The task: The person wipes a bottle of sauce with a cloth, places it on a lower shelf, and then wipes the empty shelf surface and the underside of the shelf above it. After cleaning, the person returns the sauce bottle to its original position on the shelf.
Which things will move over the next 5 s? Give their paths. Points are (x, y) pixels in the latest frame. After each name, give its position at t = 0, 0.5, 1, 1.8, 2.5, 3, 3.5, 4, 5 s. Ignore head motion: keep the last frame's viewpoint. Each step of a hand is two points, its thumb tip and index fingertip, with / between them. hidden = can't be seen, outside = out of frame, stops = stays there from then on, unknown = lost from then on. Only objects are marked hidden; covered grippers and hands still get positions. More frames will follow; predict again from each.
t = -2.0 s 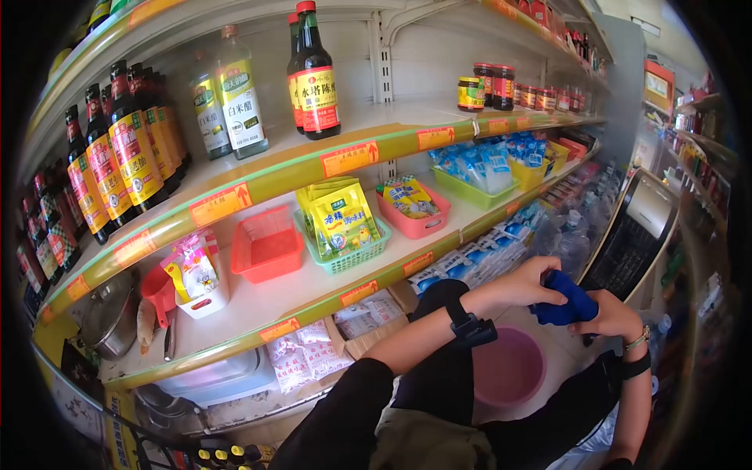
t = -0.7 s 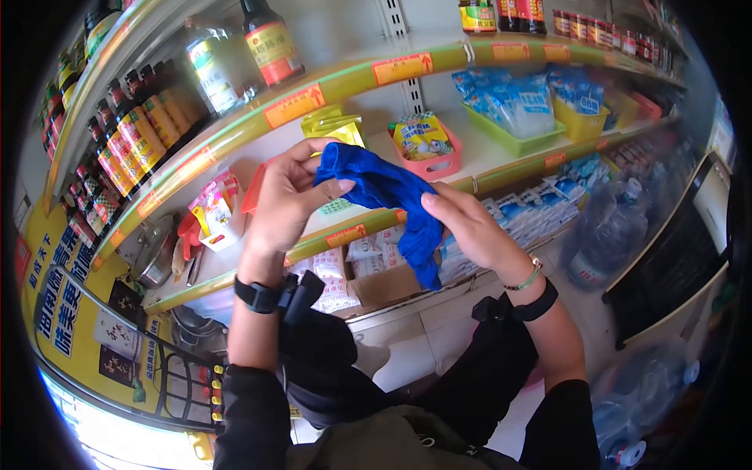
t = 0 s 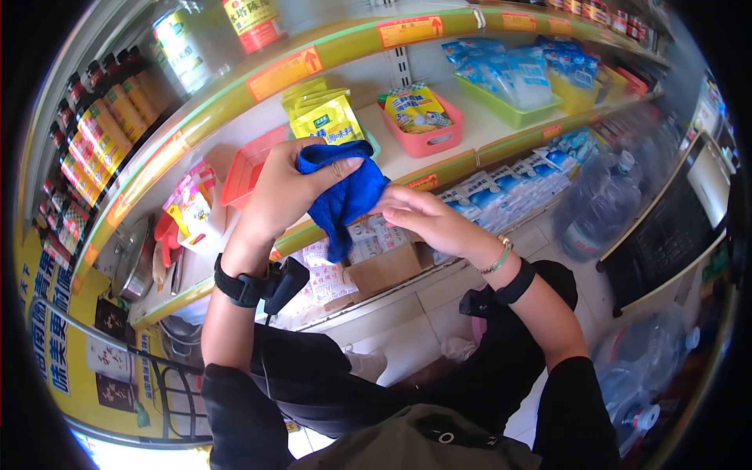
blue cloth: (347, 192) (432, 200) (404, 276) (413, 285) (463, 217) (470, 205) (444, 227) (491, 228) (482, 224)
dark sauce bottle with red cap and yellow label: (253, 16) (253, 16) (253, 16) (253, 16) (253, 16) (253, 16) (253, 16) (253, 16) outside
left hand: (360, 160)/(354, 159) (385, 208)/(395, 159) (399, 243)/(389, 213) (407, 221)/(395, 181) (410, 186)/(430, 220) (413, 181)/(434, 181) (373, 193)/(359, 179) (274, 2)/(233, 13) outside
right hand: (387, 215)/(371, 197) (498, 134)/(468, 113) (386, 261)/(354, 251) (382, 285)/(354, 238) (436, 224)/(431, 187) (440, 208)/(440, 182) (460, 221)/(460, 188) (472, 212)/(459, 189) (474, 187)/(454, 206)

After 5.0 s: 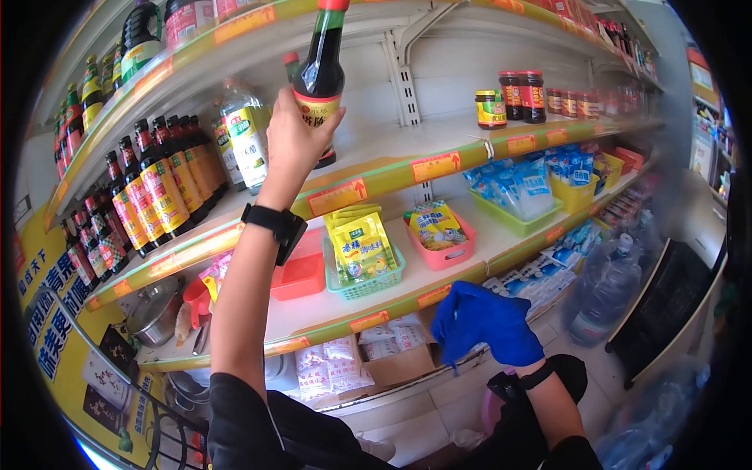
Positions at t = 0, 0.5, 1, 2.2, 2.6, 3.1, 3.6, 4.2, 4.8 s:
blue cloth: (484, 323) (516, 312) (485, 355) (455, 340) (460, 325) (463, 327) (465, 318) (473, 313) hidden
dark sauce bottle with red cap and yellow label: (318, 88) (400, 257) (453, 325) (468, 324) (455, 341) (464, 345) (457, 339) (471, 334) (467, 338)
left hand: (340, 113)/(299, 94) (430, 287)/(383, 249) (456, 353)/(423, 322) (461, 373)/(451, 335) (446, 375)/(458, 348) (457, 377)/(464, 357) (449, 371)/(443, 335) (460, 364)/(441, 343) (462, 371)/(452, 341)
right hand: (478, 296)/(464, 311) (510, 302)/(497, 299) (449, 289)/(445, 297) (478, 297)/(459, 295) (496, 296)/(474, 289) (480, 296)/(474, 292) (489, 305)/(480, 293) (497, 288)/(487, 279) unknown

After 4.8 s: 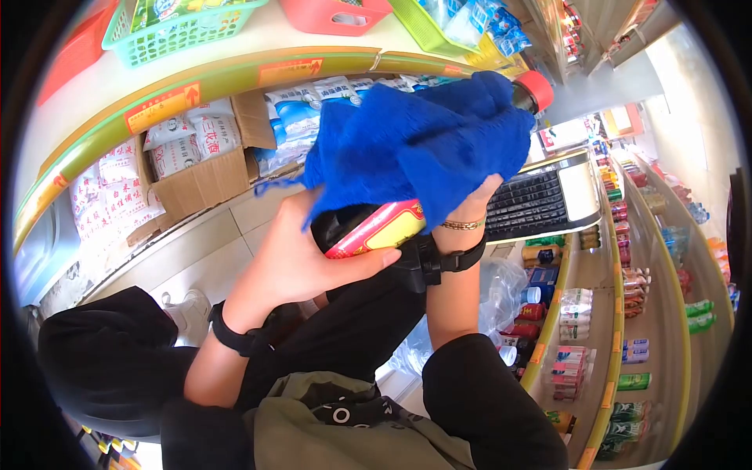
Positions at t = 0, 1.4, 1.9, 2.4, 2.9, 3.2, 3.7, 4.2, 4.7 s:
blue cloth: hidden hidden hidden hidden hidden hidden (458, 194) (141, 347) (154, 308)
dark sauce bottle with red cap and yellow label: (411, 188) (417, 155) (454, 163) (432, 127) (407, 139) (419, 159) (552, 135) (184, 418) hidden
left hand: (391, 255)/(368, 182) (352, 260)/(336, 158) (351, 251)/(327, 149) (372, 264)/(341, 155) (361, 250)/(324, 163) (365, 240)/(326, 148) (232, 457)/(94, 316) unknown

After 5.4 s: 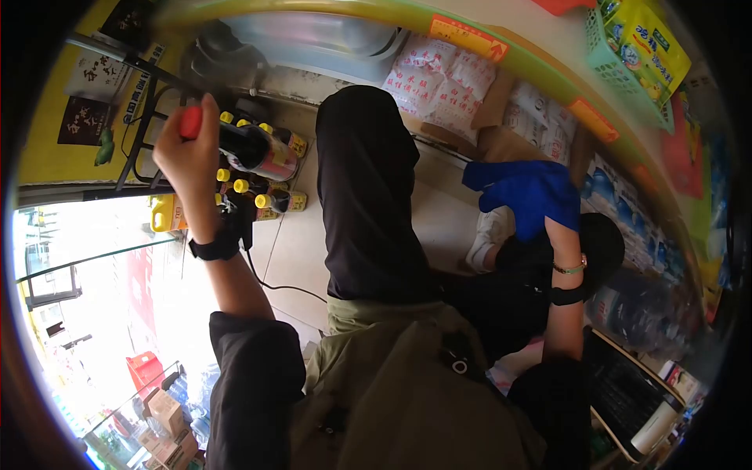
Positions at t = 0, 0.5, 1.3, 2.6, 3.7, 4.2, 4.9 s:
blue cloth: (529, 194) (528, 198) (527, 184) (566, 210) (558, 205) (662, 267) (652, 323)
dark sauce bottle with red cap and yellow label: (247, 146) (296, 158) (286, 166) hidden hidden hidden hidden
left hand: (210, 98)/(198, 112) (290, 144)/(278, 150) (287, 153)/(276, 156) unknown
right hand: (539, 187)/(536, 175) (542, 189)/(539, 179) (526, 180)/(524, 170) (566, 197)/(555, 201) (555, 192)/(549, 185) (648, 267)/(660, 239) (654, 308)/(680, 257)

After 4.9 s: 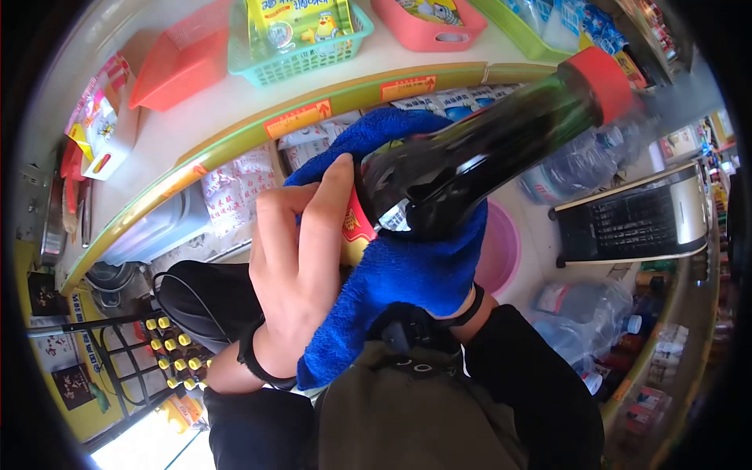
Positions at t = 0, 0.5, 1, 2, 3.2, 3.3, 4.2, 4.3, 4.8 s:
blue cloth: (394, 264) (393, 250) (386, 240) (378, 234) (353, 218) (355, 214) (295, 271) (286, 272) (262, 306)
dark sauce bottle with red cap and yellow label: (441, 182) (426, 224) (401, 214) (405, 256) (376, 242) (378, 240) (359, 286) (358, 295) (259, 342)
left hand: (352, 224)/(342, 160) (387, 311)/(329, 253) (368, 296)/(311, 254) (323, 334)/(382, 303) (355, 305)/(320, 265) (358, 302)/(322, 263) (323, 304)/(288, 287) (319, 305)/(287, 293) (259, 334)/(250, 336)
right hand: (351, 262)/(379, 154) (397, 258)/(400, 176) (368, 222)/(397, 176) (391, 188)/(400, 165) (360, 214)/(364, 193) (369, 196)/(365, 187) (299, 314)/(283, 292) (291, 317)/(276, 294) (273, 305)/(263, 284)

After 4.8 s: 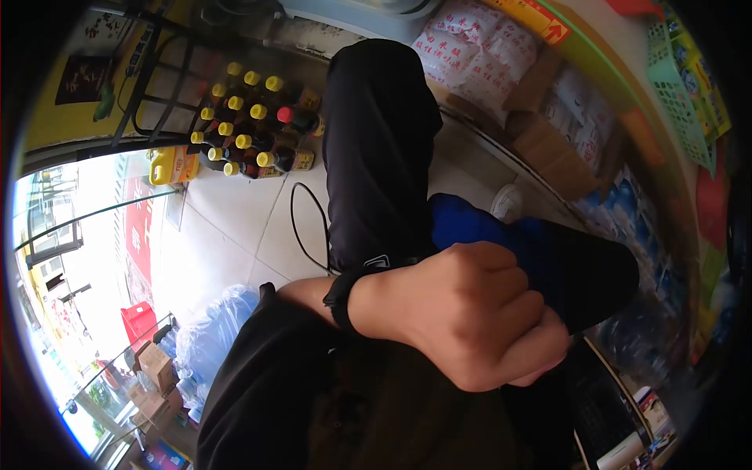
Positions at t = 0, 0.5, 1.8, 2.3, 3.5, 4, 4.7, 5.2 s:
blue cloth: (482, 229) (549, 237) (564, 255) (567, 256) (610, 449) hidden hidden hidden
dark sauce bottle with red cap and yellow label: (452, 268) (269, 194) (318, 89) (315, 94) (338, 126) stops
left hand: (552, 329)/(524, 309) (46, 281)/(53, 158) (319, 67)/(306, 65) (311, 75)/(301, 74) unknown
right hand: (504, 249)/(511, 214) (551, 251)/(558, 218) (579, 268)/(603, 254) (569, 265)/(600, 250) (604, 446)/(611, 444) unknown

